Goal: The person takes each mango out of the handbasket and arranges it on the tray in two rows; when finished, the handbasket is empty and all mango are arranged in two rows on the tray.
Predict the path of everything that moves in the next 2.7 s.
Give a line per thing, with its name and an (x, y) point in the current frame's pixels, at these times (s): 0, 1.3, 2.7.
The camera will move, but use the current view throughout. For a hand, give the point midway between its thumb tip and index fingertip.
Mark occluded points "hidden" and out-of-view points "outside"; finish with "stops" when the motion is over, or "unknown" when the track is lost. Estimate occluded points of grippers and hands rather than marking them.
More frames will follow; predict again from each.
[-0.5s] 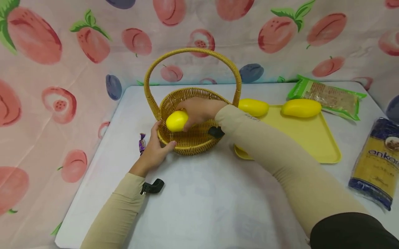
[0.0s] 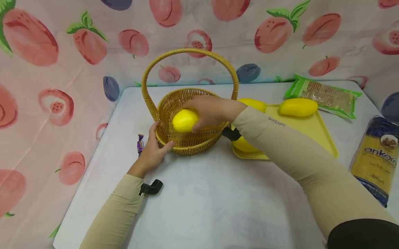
yellow mango: (187, 120) (265, 121) (304, 143)
right hand: (188, 120) (262, 122) (303, 144)

